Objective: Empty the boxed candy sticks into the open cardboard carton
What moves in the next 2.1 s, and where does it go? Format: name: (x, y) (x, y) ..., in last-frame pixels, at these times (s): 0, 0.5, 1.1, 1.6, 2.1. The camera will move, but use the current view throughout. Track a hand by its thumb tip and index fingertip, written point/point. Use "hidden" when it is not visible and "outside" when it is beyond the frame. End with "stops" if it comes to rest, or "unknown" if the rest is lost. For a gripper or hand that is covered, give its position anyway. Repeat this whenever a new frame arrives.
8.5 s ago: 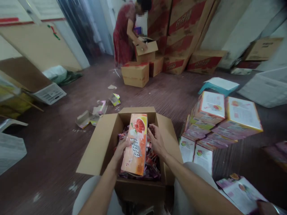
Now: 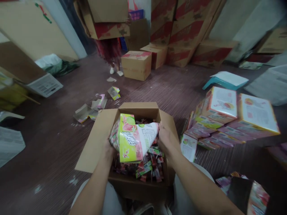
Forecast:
green and pink candy box: hidden (139, 124) (131, 127) (129, 124) (127, 128)

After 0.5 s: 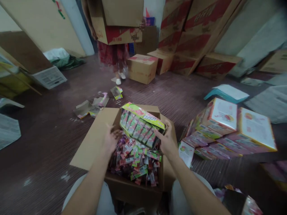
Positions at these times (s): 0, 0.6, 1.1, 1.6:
green and pink candy box: (142, 124) (134, 127) (133, 123) (131, 127)
left hand: (111, 125)/(119, 125) (102, 121)/(113, 122) (97, 121)/(109, 119) (98, 122)/(108, 117)
right hand: (153, 129)/(162, 120) (150, 127)/(154, 118) (153, 121)/(153, 113) (149, 135)/(157, 122)

